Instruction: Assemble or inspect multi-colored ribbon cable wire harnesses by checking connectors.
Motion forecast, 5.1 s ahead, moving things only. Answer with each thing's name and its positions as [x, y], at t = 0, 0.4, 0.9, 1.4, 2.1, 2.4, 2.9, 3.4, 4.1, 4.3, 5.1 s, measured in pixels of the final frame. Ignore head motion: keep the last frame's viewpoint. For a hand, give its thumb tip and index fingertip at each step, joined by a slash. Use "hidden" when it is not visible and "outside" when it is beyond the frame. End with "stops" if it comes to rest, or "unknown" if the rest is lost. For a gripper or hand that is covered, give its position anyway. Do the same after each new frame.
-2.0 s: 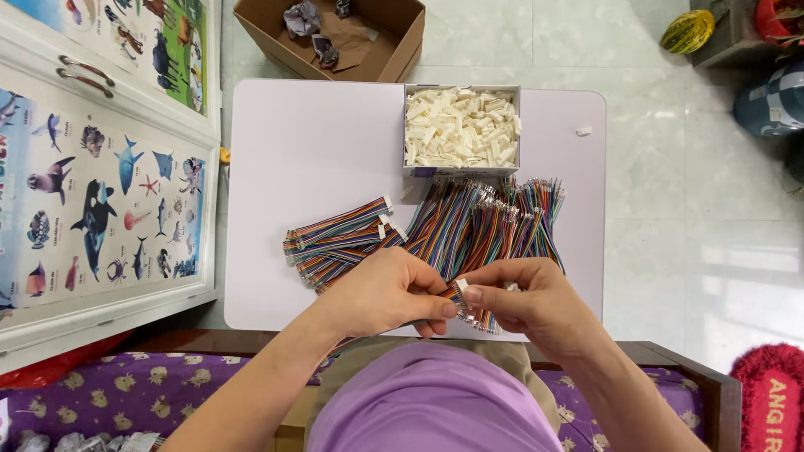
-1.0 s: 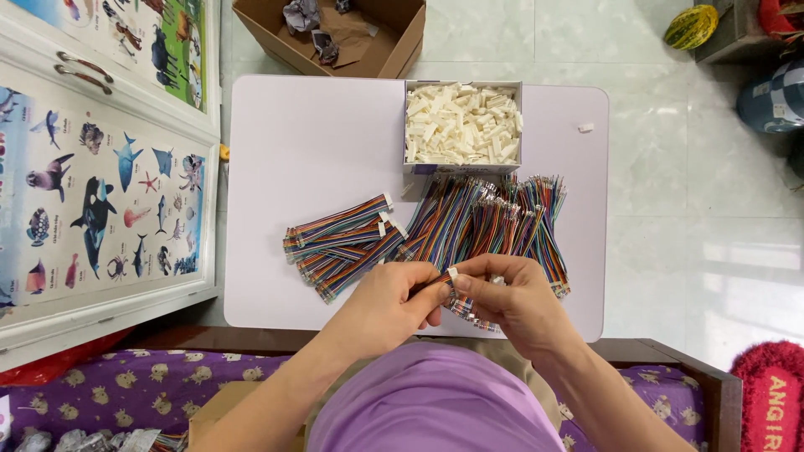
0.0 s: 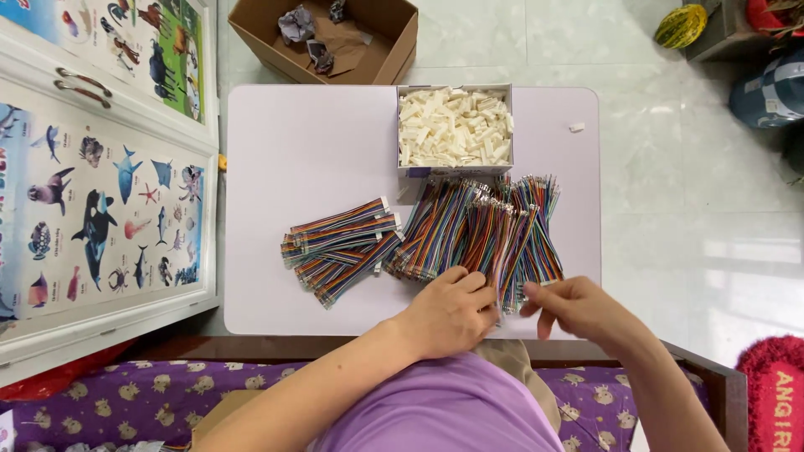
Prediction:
multicolored ribbon cable: [528, 251] [564, 254] [455, 226] [436, 283] [437, 319] [410, 299] [407, 320] [394, 331] [387, 329] stops
white plastic connector: hidden hidden hidden hidden hidden hidden [458, 269] [461, 288] stops
left hand: [489, 327]/[481, 321] [493, 291]/[497, 300] [476, 278]/[488, 280] [448, 239]/[463, 243] [461, 268]/[472, 278] [442, 255]/[455, 260] [447, 291]/[459, 295] [444, 309]/[449, 319] stops
right hand: [529, 291]/[534, 319] [579, 312]/[561, 332] [481, 293]/[474, 303] [481, 287]/[465, 298] [458, 241]/[453, 256] [483, 238]/[457, 223] [469, 278]/[449, 250] [472, 284]/[456, 290] stops

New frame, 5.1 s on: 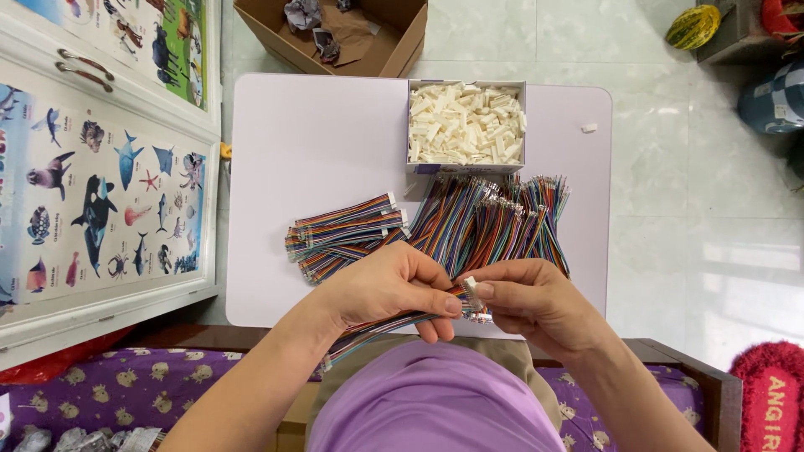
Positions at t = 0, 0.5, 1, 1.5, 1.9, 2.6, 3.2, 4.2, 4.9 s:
multicolored ribbon cable: [393, 323] [395, 322] [397, 324] [398, 327] [401, 322] [406, 299] [407, 300] [362, 266] [362, 266]
multicolored ribbon cable: hidden hidden hidden hidden hidden hidden hidden [521, 254] [502, 254]
white plastic connector: [470, 286] [473, 288] [476, 297] [476, 289] [469, 279] [462, 269] [463, 268] [384, 222] [384, 222]
left hand: [456, 304]/[455, 314] [457, 308]/[455, 317] [458, 308]/[458, 319] [466, 309]/[460, 319] [457, 295]/[463, 309] [454, 283]/[449, 299] [453, 287]/[443, 303] [481, 325]/[490, 289] [502, 305]/[535, 313]
right hand: [483, 288]/[468, 283] [487, 288]/[471, 285] [489, 296]/[473, 292] [482, 293]/[478, 288] [474, 288]/[472, 282] [471, 278]/[465, 278] [472, 275]/[467, 271] [524, 280]/[524, 304] [522, 327]/[513, 346]

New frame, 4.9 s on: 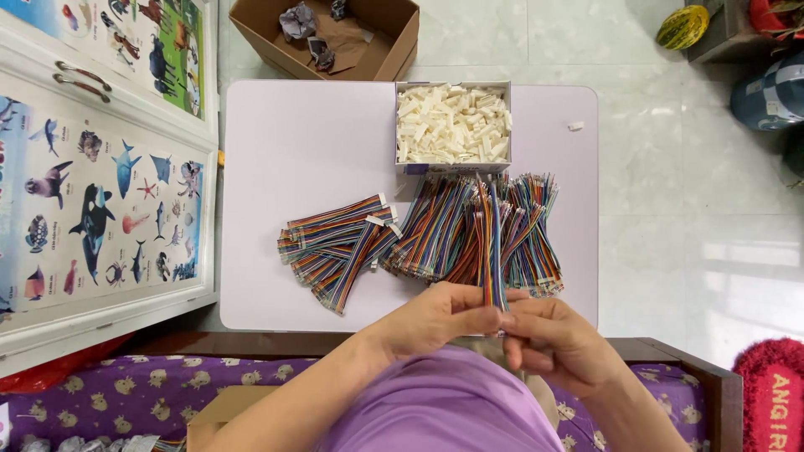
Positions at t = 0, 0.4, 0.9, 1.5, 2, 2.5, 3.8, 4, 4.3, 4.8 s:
multicolored ribbon cable: [491, 251] [448, 248] [433, 323] [418, 315] [398, 321] [392, 311] [370, 308] [375, 314] [372, 317] [381, 316]
white plastic connector: hidden hidden hidden hidden [470, 262] [454, 255] [456, 278] [452, 275] [449, 277] [449, 284]
left hand: [491, 300]/[524, 308] [467, 270]/[478, 270] [477, 279]/[488, 288] [466, 267]/[478, 273] [446, 287]/[455, 293] [443, 273]/[452, 280] [441, 297]/[442, 305] [445, 301]/[446, 307] [445, 299]/[446, 305] [441, 298]/[440, 314]
right hand: [514, 323]/[505, 342] [471, 315]/[475, 339] [503, 239]/[471, 263] [488, 238]/[473, 252] [478, 261]/[461, 243] [469, 251]/[448, 244] [469, 281]/[458, 277] [465, 282]/[455, 278] [451, 292]/[449, 289] [452, 294]/[450, 291]

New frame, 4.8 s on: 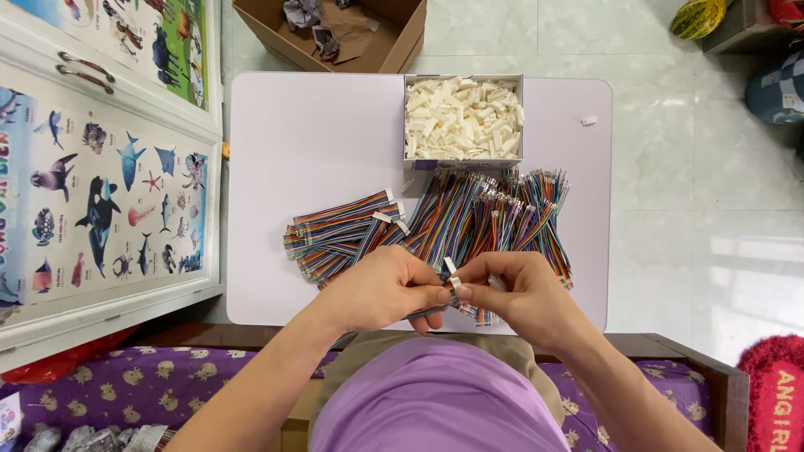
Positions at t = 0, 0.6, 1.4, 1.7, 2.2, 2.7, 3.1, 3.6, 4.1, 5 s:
multicolored ribbon cable: [389, 314] [398, 299] [324, 237] stops
multicolored ribbon cable: hidden hidden [452, 224] [453, 221] [462, 230] [436, 240] [418, 272] [424, 311] [428, 311] [403, 326]
white plastic connector: [455, 281] [456, 262] [373, 222] stops
white plastic connector: hidden hidden hidden [483, 250] [487, 280] hidden hidden hidden hidden [461, 277]
left hand: [446, 295]/[445, 311] [449, 278]/[437, 297] [432, 276]/[430, 247] [436, 240]/[430, 234] [460, 279]/[472, 286] [421, 209]/[441, 213] [415, 206]/[434, 205] [457, 261]/[466, 270] [459, 259]/[473, 270] [459, 295]/[466, 306]
right hand: [457, 291]/[455, 288] [463, 271]/[461, 269] [448, 276]/[456, 263] [483, 247]/[482, 261] [467, 283]/[468, 296] [458, 306]/[454, 311] [457, 323]/[445, 317] [487, 218]/[456, 248] [467, 233]/[453, 246] [475, 283]/[458, 260]

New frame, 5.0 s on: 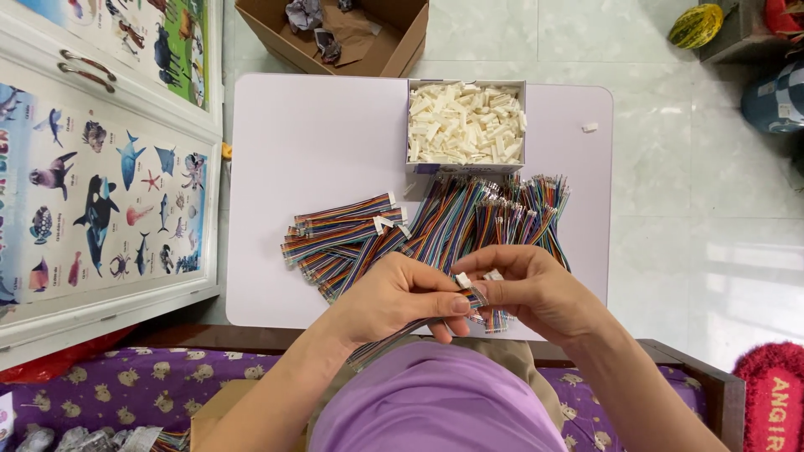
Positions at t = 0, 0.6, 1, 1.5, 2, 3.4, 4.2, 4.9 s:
multicolored ribbon cable: [404, 329] [394, 320] [388, 319] [388, 319] [382, 319] [387, 328] [397, 297] [333, 216]
white plastic connector: [464, 280] [470, 280] [467, 278] [465, 277] [458, 282] [455, 281] [453, 264] [378, 195]
left hand: [463, 299]/[469, 309] [453, 296]/[454, 311] [451, 292]/[447, 310] [451, 295]/[447, 311] [444, 302]/[442, 316] [450, 294]/[454, 308] [439, 283]/[425, 299] [505, 340]/[507, 310]
right hand: [478, 286]/[461, 263] [486, 283]/[466, 276] [482, 282]/[465, 276] [478, 281]/[461, 276] [466, 288]/[455, 280] [459, 286]/[455, 286] [462, 273]/[458, 271] [534, 287]/[537, 307]

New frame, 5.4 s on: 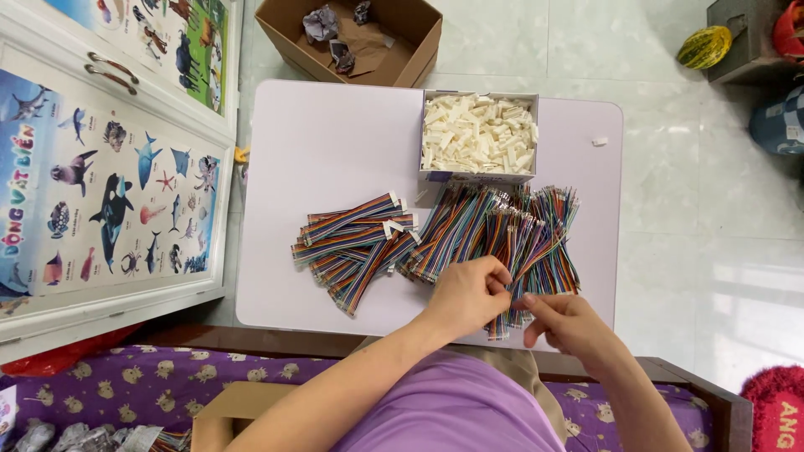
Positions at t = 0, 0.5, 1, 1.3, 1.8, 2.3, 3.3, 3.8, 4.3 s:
multicolored ribbon cable: [534, 261] [526, 262] [486, 293] [482, 304] [489, 247] [457, 252] [452, 325] [447, 326] [416, 316]
left hand: [506, 295]/[503, 281] [498, 289]/[483, 288] [439, 265]/[474, 302] [427, 248]/[479, 291] [487, 297]/[506, 308] [468, 267]/[484, 274] [481, 290]/[490, 296] [480, 289]/[489, 297] [449, 274]/[461, 284]
right hand: [527, 294]/[516, 308] [521, 295]/[511, 310] [517, 333]/[503, 359] [528, 348]/[523, 371] [499, 304]/[490, 322] [481, 315]/[477, 334] [489, 268]/[469, 273] [480, 268]/[466, 270] [495, 274]/[476, 245]

